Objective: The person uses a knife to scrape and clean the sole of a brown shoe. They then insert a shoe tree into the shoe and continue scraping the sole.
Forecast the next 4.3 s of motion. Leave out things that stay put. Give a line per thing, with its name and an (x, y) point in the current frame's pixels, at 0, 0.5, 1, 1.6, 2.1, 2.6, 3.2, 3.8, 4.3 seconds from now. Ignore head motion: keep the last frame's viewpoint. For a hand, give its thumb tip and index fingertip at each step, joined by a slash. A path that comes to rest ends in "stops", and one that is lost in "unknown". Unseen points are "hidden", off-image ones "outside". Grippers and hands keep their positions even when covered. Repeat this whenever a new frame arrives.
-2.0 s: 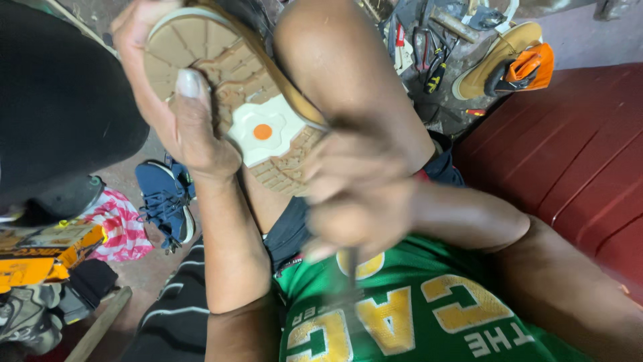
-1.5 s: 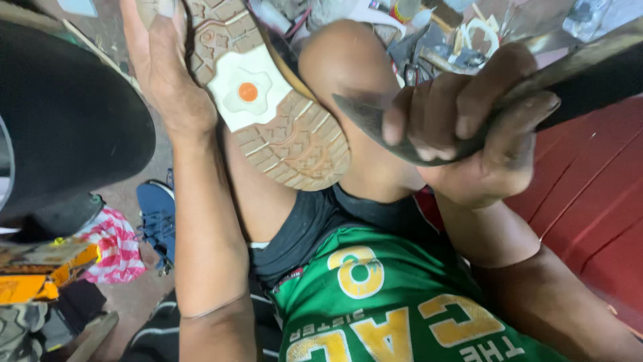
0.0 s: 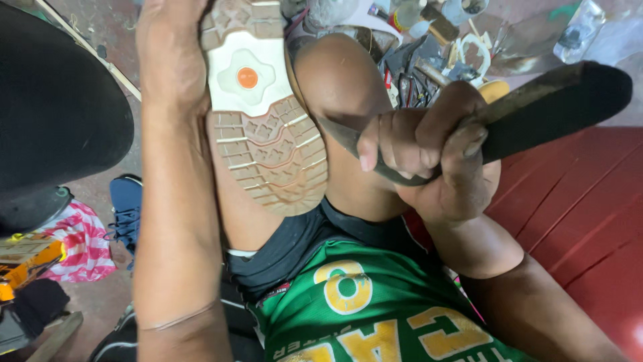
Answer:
tan work boot: (256, 96) (246, 98) (241, 100) (243, 99) (250, 100) (266, 100) (293, 144) (293, 149) (292, 142)
knife with wrapped handle: (482, 131) (433, 163) (425, 176) (414, 160) (401, 158) (424, 130) (383, 201) outside (436, 161)
left hand: outside outside/(231, 3) (227, 3)/outside (238, 1)/outside (248, 1)/outside outside/(241, 4) (285, 1)/outside (284, 6)/outside outside/(267, 7)
right hand: (484, 140)/(435, 151) (455, 173)/(398, 180) (438, 192)/(391, 195) (415, 177)/(380, 185) (381, 165)/(370, 173) (420, 127)/(391, 149) (375, 258)/(350, 233) outside (472, 160)/(418, 162)

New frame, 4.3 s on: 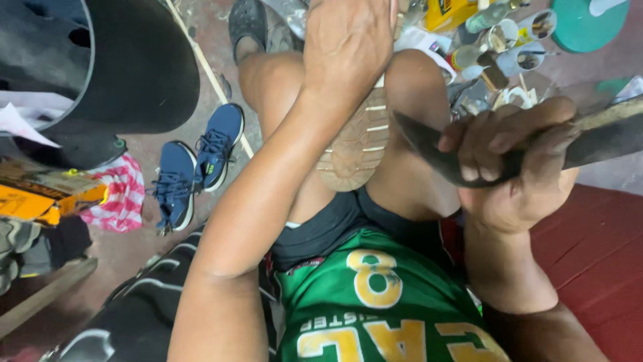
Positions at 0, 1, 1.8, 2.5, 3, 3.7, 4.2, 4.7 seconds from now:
tan work boot: (362, 131) (358, 78) (355, 83) (356, 86) (363, 87) (359, 87) stops
knife with wrapped handle: (522, 151) (513, 155) (498, 134) (482, 125) (498, 76) (482, 97) (481, 111) (490, 93)
left hand: (389, 2)/(374, 10) (376, 7)/outside (362, 6)/outside (361, 11)/outside (366, 14)/outside (364, 11)/outside (355, 10)/(331, 4) (359, 7)/(329, 8)
right hand: (562, 150)/(501, 152) (519, 163)/(469, 173) (488, 134)/(454, 147) (458, 141)/(453, 132) (475, 33)/(446, 71) (456, 89)/(443, 108) (476, 112)/(451, 118) (478, 73)/(454, 115)

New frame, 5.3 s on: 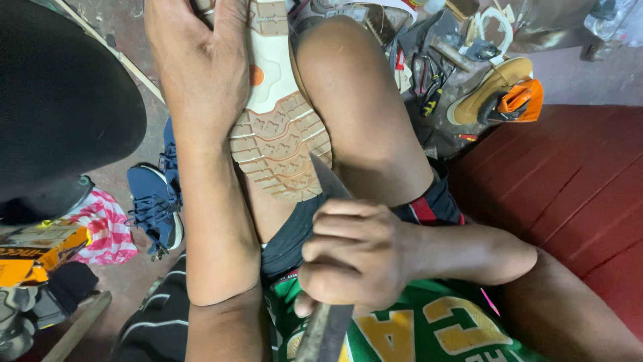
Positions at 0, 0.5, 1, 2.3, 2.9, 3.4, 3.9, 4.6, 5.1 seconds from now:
tan work boot: (269, 88) (274, 84) (284, 84) (279, 88) (270, 85) (268, 89) (271, 88) (281, 93) (284, 92)
knife with wrapped handle: (337, 261) (311, 245) (298, 243) (289, 243) (312, 230) (437, 139) (444, 142) (422, 176) (411, 126)
left hand: outside outside (251, 3)/outside (249, 3)/outside outside outside outside (245, 9)/outside (249, 12)/outside
right hand: (290, 309)/(309, 268) (277, 268)/(308, 245) (301, 248)/(297, 235) (291, 249)/(288, 235) (322, 224)/(312, 198) (424, 150)/(396, 158) (401, 152)/(392, 168) (408, 215)/(379, 195) (376, 137)/(378, 161)

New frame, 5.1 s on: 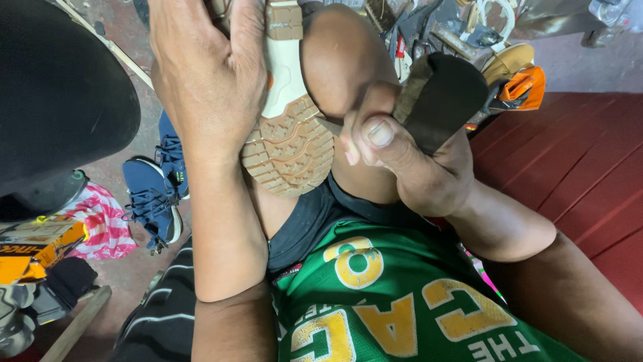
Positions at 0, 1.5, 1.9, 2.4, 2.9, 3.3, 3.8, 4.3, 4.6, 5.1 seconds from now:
tan work boot: (281, 88) (284, 91) (272, 87) (259, 82) (240, 82) (176, 121) (202, 216) (212, 212) (213, 201) (244, 207)
knife with wrapped handle: (412, 121) (418, 126) (429, 114) (476, 141) (520, 133) (396, 141) (362, 225) (306, 284) (292, 284) (382, 261)
left hand: (244, 6)/outside (239, 8)/outside outside outside (166, 13)/outside (77, 46)/(23, 17) (112, 114)/(103, 70) (105, 163)/(109, 105) (110, 184)/(116, 120) (111, 170)/(120, 97)
right hand: (377, 133)/(379, 157) (395, 139)/(379, 144) (412, 132)/(402, 136) (470, 165)/(429, 166) (550, 145)/(476, 176) (368, 158)/(356, 139) (323, 277)/(295, 186) (301, 308)/(261, 311) (281, 300)/(258, 301) (371, 272)/(354, 247)

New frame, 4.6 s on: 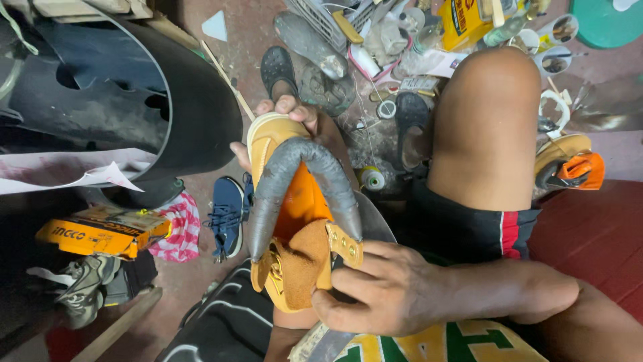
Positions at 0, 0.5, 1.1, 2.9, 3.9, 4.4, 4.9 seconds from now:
tan work boot: (296, 211) (326, 220) (432, 160) (376, 144) (345, 150) (393, 160) (393, 160)
knife with wrapped handle: (352, 292) (432, 294) (409, 191) hidden hidden hidden hidden
orange and black plastic packet: (581, 171) (581, 171) (581, 171) (581, 171) outside outside (580, 103)
left hand: (237, 180)/(251, 137) (244, 170)/(264, 122) (345, 135)/(338, 104) (340, 144)/(340, 133) (326, 138)/(316, 123) (393, 97)/(375, 78) (411, 93)/(397, 71)
right hand: (339, 304)/(322, 298) (419, 304)/(408, 275) (418, 212)/(420, 180) unknown

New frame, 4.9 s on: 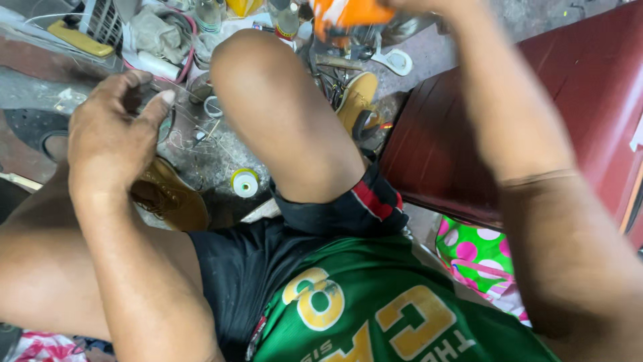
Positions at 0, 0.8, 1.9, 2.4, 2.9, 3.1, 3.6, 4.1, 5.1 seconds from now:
knife with wrapped handle: hidden hidden (371, 25) (264, 182) (242, 200) (247, 201) (239, 206) (222, 223) (251, 225)
tan work boot: (359, 106) (358, 102) (306, 72) (202, 148) (152, 252) (150, 262) (143, 240) (129, 245) (182, 255)
orange and black plastic packet: (350, 15) (327, 76) stops
left hand: (169, 96)/(142, 77) (179, 105)/(150, 83) (249, 111)/(212, 86) (143, 261)/(139, 257) (99, 259)/(92, 253) (98, 272)/(95, 261) (107, 263)/(82, 232) (109, 295)/(68, 245) (194, 301)/(155, 265)
right hand: (390, 18)/(395, 2) (374, 106)/(382, 93) (393, 58)/(393, 18) (280, 212)/(251, 169) (273, 218)/(217, 172) (277, 214)/(208, 178) (280, 227)/(207, 187) (250, 247)/(172, 207) (250, 249)/(209, 206)

